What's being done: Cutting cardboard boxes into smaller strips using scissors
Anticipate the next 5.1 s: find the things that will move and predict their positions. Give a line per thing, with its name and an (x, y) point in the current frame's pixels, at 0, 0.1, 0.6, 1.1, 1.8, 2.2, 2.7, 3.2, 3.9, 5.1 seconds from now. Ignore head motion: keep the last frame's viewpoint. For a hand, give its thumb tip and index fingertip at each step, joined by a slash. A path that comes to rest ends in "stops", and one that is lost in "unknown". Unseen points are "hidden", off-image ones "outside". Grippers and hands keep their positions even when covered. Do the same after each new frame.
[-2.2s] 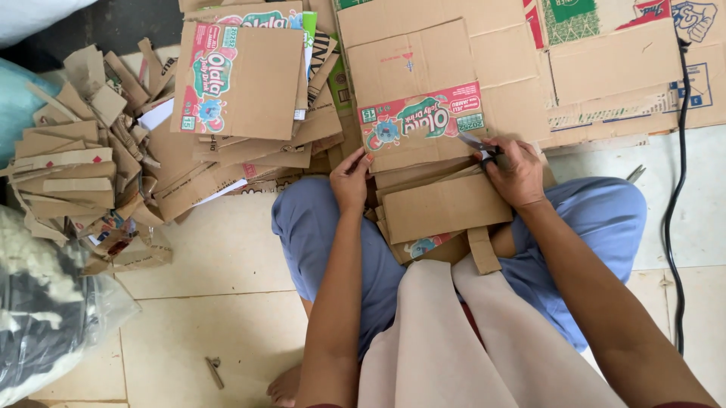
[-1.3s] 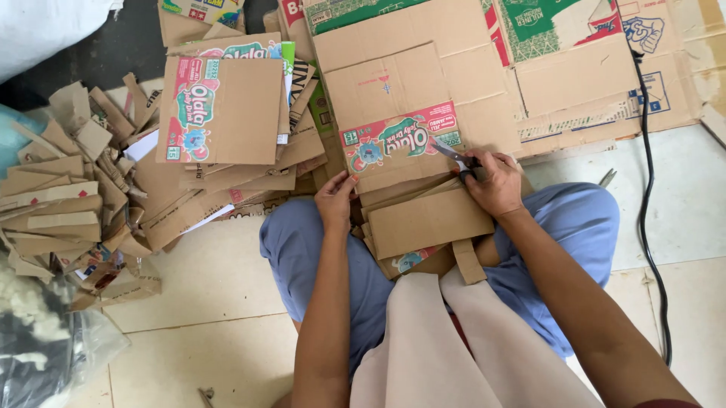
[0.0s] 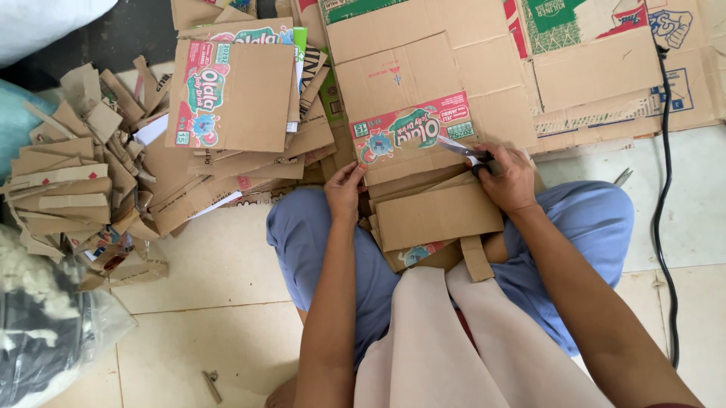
black-handled scissors: (470, 155) (470, 155) (469, 155) (522, 129) (494, 132) (491, 134) (488, 141) (478, 176) (458, 157) (456, 156)
cardboard piece with pink Olala label: (406, 108) (406, 107) (407, 106) (405, 83) (390, 78) (389, 80) stops
large plain brown cardboard sheet: (430, 79) (430, 79) (430, 79) (440, 60) (426, 55) (423, 55) (412, 62) (415, 60) stops
left hand: (365, 164)/(357, 162) (364, 164)/(356, 162) (371, 168)/(358, 163) (360, 139)/(350, 133) (361, 131)/(344, 133) (358, 130)/(343, 135) (405, 122)/(395, 128) stops
right hand: (481, 167)/(480, 146) (481, 166)/(479, 145) (482, 165)/(479, 145) (495, 121)/(520, 128) (460, 124)/(490, 133) (457, 122)/(489, 135) (462, 131)/(484, 141) (478, 184)/(479, 195) (452, 153)/(452, 168) (448, 156)/(449, 170)

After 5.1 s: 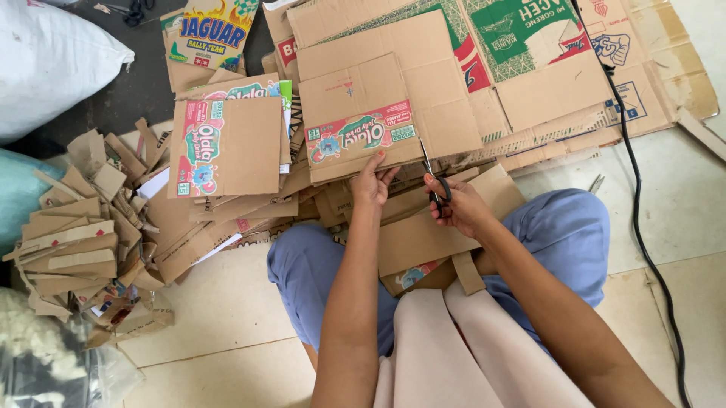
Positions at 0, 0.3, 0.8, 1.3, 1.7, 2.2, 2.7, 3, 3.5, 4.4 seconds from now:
black-handled scissors: (432, 178) (431, 178) (432, 176) (431, 175) (432, 159) stops
right hand: (424, 178)/(428, 191) (420, 180)/(427, 193) (423, 177)/(429, 190) (418, 180)/(426, 191) (420, 156)/(422, 173) (414, 162)/(421, 175) (416, 154)/(421, 171) stops

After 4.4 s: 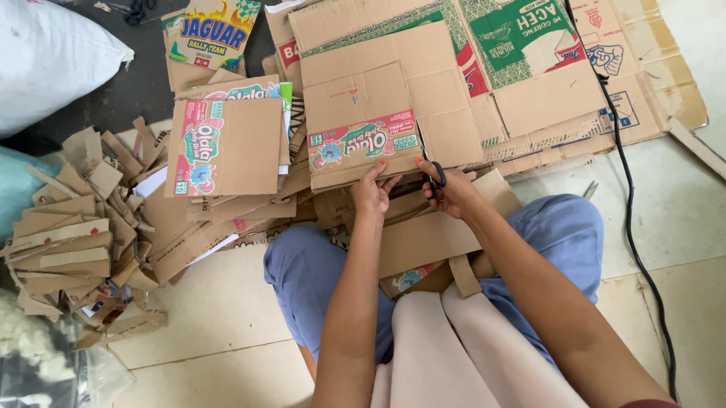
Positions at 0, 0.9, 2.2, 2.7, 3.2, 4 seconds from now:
black-handled scissors: (428, 162) (428, 169) (430, 155) (428, 157) (429, 148) (428, 142)
right hand: (415, 159)/(421, 177) (415, 170)/(423, 174) (411, 143)/(419, 159) (409, 150)/(418, 162) (408, 138)/(418, 150) (407, 132)/(417, 146)

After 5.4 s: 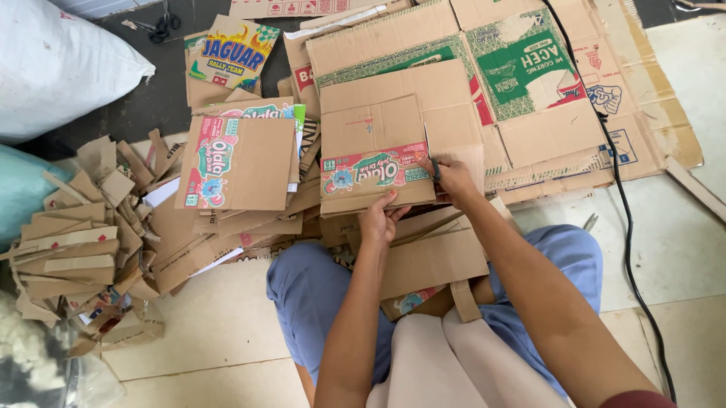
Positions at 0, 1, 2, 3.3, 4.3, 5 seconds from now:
black-handled scissors: (433, 163) (432, 160) (454, 150) (456, 156) (448, 163) (452, 171)
cardboard piece with pink Olala label: (375, 154) (376, 156) (374, 154) (386, 171) (373, 179) (363, 172)
large plain brown cardboard sheet: (400, 136) (401, 138) (397, 137) (407, 152) (399, 158) (391, 145)
left hand: (396, 190)/(386, 192) (397, 193)/(385, 194) (398, 188)/(389, 190) (350, 195)/(334, 190) (337, 191)/(326, 186) (325, 187)/(314, 182)
right hand: (416, 156)/(422, 165) (418, 155)/(423, 164) (429, 163)/(447, 153) (435, 170)/(449, 161) (442, 181)/(458, 156) (448, 178)/(447, 190)

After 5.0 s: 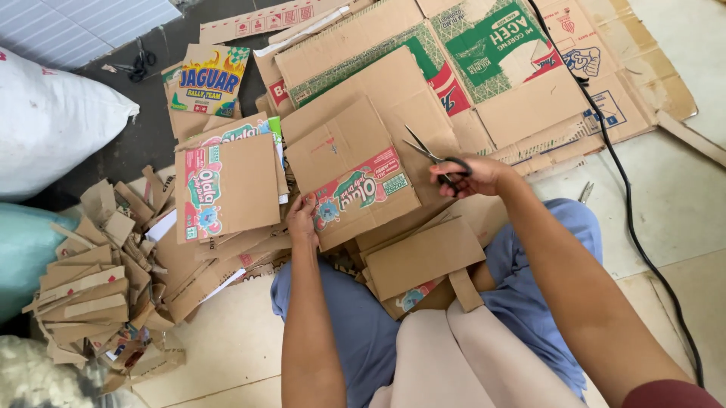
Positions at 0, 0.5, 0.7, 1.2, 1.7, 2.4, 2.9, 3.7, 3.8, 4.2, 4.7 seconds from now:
black-handled scissors: (434, 160) (424, 161) (420, 159) (417, 161) (418, 164) (417, 169) (420, 165) (431, 161) (431, 163) (424, 170) (442, 177)
cardboard piece with pink Olala label: (352, 173) (350, 169) (356, 169) (356, 173) (358, 179) (361, 182) (364, 181) (368, 162) (360, 163) (244, 185) (240, 197)
large plain brown cardboard sheet: (375, 142) (370, 133) (377, 131) (375, 133) (375, 140) (377, 143) (381, 146) (392, 141) (391, 141) stops
left hand: (316, 194)/(306, 190) (313, 190)/(300, 187) (319, 191)/(307, 186) (321, 196)/(311, 191) (323, 202)/(312, 197) (324, 202)/(314, 197) (328, 203)/(317, 197) (343, 192)/(320, 189) (336, 192)/(313, 191) (206, 220)/(200, 218) (338, 212)/(325, 219)
right hand: (430, 168)/(433, 178) (419, 161)/(423, 182) (410, 159)/(417, 177) (402, 165)/(410, 164) (401, 163)/(408, 169) (397, 168)/(409, 173) (392, 161)/(407, 169) (423, 172)/(435, 172) (424, 179)/(433, 174) (398, 176)/(421, 176) (433, 185)/(440, 192)

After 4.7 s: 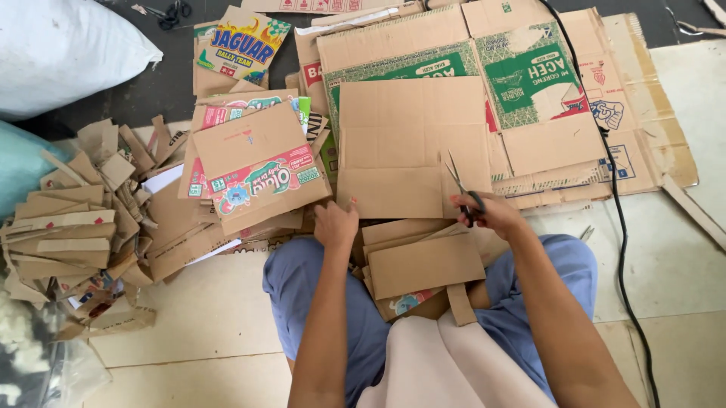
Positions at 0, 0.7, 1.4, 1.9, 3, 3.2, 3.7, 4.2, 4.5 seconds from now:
black-handled scissors: (463, 190) (527, 177) (454, 183) (449, 163) (447, 177) (444, 169) (445, 162) (442, 153) (442, 153)
large plain brown cardboard sheet: (413, 147) (422, 136) (399, 143) (399, 140) (381, 143) (377, 143) (397, 141) (393, 133) (394, 133)
left hand: (351, 204)/(335, 208) (355, 189)/(351, 190) (366, 189)/(360, 187) (369, 190)/(362, 185) (362, 196)/(355, 193) (365, 197)/(356, 194) (377, 201)/(368, 196) stops
right hand: (453, 196)/(456, 205) (489, 182)/(520, 177) (451, 194)/(441, 189) (454, 157)/(441, 174) (454, 173)/(450, 185) (452, 164)/(445, 178) (449, 153)/(445, 165) (440, 150)/(442, 156) (435, 151)/(440, 158)

